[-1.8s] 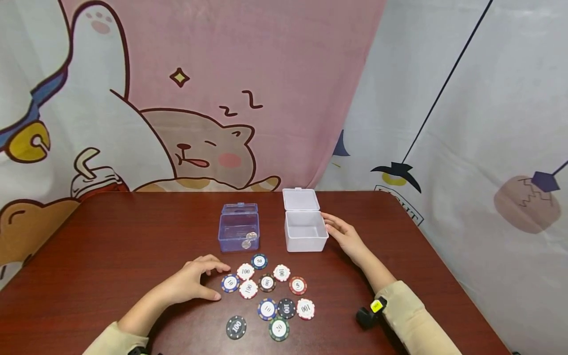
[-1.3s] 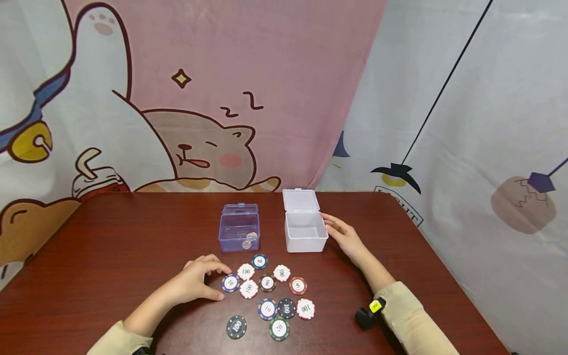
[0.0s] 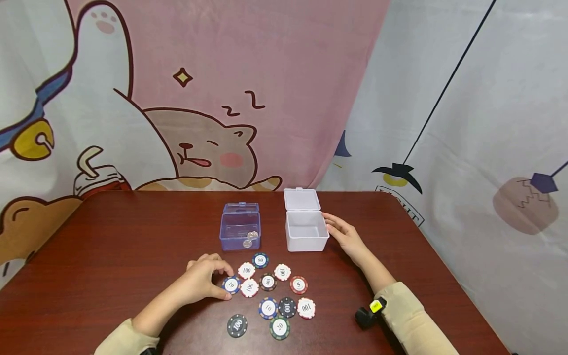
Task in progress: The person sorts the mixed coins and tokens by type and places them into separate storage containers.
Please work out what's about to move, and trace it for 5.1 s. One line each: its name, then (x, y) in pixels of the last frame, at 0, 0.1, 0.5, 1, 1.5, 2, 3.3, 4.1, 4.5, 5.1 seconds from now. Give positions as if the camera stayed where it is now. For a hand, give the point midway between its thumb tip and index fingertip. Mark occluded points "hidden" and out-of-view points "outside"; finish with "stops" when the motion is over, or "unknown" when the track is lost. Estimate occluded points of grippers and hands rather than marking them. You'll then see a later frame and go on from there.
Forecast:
blue-rimmed poker chip: (232, 285) (232, 285) (230, 286) (233, 281) (245, 275) (260, 259) (291, 230) (302, 220) (300, 222) (297, 225)
left hand: (237, 290) (237, 290) (236, 291) (239, 286) (252, 278) (268, 262) (298, 233) (310, 222) stops

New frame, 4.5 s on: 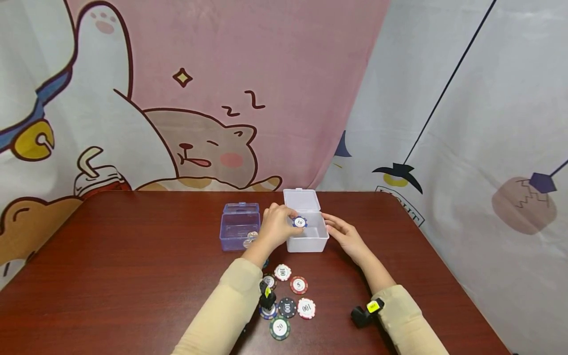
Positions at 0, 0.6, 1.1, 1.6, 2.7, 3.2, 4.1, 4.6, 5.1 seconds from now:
blue-rimmed poker chip: (300, 222) (297, 225) (294, 232) stops
left hand: (308, 224) (308, 222) (301, 220) (293, 231) (279, 275) (277, 283) (277, 287) (276, 287) (279, 280)

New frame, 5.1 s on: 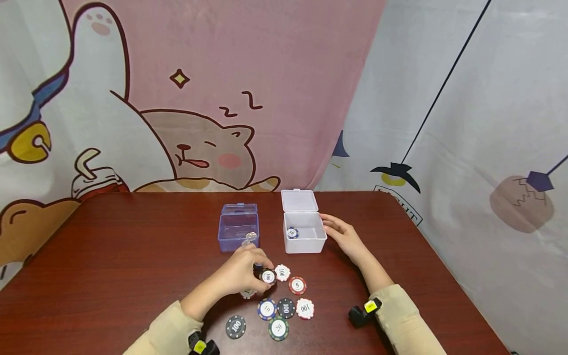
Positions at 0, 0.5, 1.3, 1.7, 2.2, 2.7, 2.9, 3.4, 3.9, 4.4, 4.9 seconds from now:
dark brown poker chip: (268, 277) (279, 263) (294, 233) (297, 224) (298, 224) (295, 229) (297, 236) stops
left hand: (277, 280) (288, 266) (303, 235) (306, 227) (309, 226) (307, 226) (307, 224) (307, 225) (306, 241) (298, 259) (294, 272)

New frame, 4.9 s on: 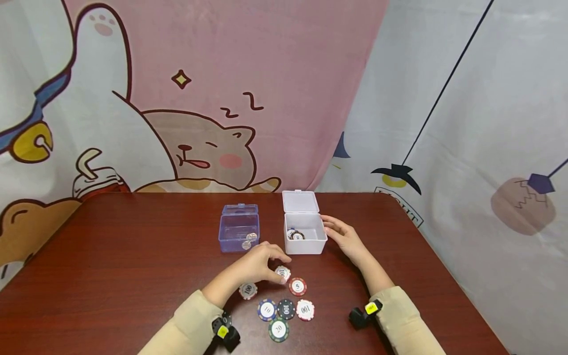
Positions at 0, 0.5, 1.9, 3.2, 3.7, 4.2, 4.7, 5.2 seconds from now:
white 100 poker chip: (282, 273) (282, 274) (284, 266) (295, 228) (295, 224) (296, 225) (295, 237) (295, 237)
left hand: (295, 273) (293, 277) (294, 269) (306, 230) (305, 225) stops

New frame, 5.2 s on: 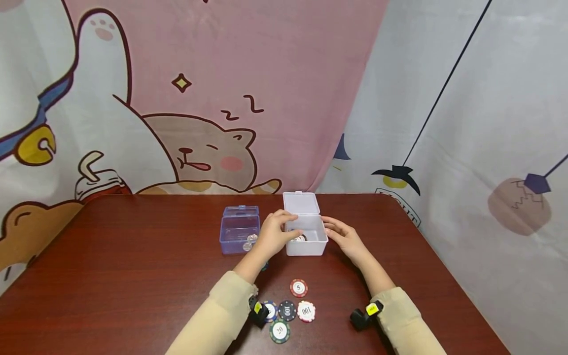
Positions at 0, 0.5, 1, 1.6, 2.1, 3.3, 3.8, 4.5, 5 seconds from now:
red-rimmed poker chip: (298, 288) (298, 288) (298, 288) (298, 288) (298, 288) (299, 289) (298, 290) (302, 273) (301, 251)
left hand: (306, 225) (306, 232) (310, 253) (307, 273) (307, 283) (307, 292) (308, 294) (311, 276) (311, 254)

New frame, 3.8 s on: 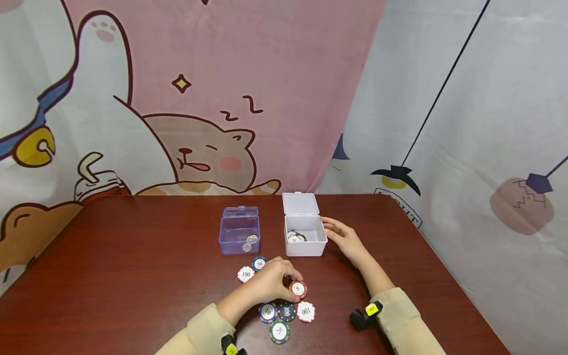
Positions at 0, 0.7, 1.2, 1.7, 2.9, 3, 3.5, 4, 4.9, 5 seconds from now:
red-rimmed poker chip: (298, 289) (301, 272) (301, 249) (299, 231) (299, 226) (299, 226) (300, 237) stops
left hand: (308, 293) (311, 275) (310, 253) (309, 234) (308, 228) (308, 228) (308, 226) (305, 223) (291, 236) (288, 238)

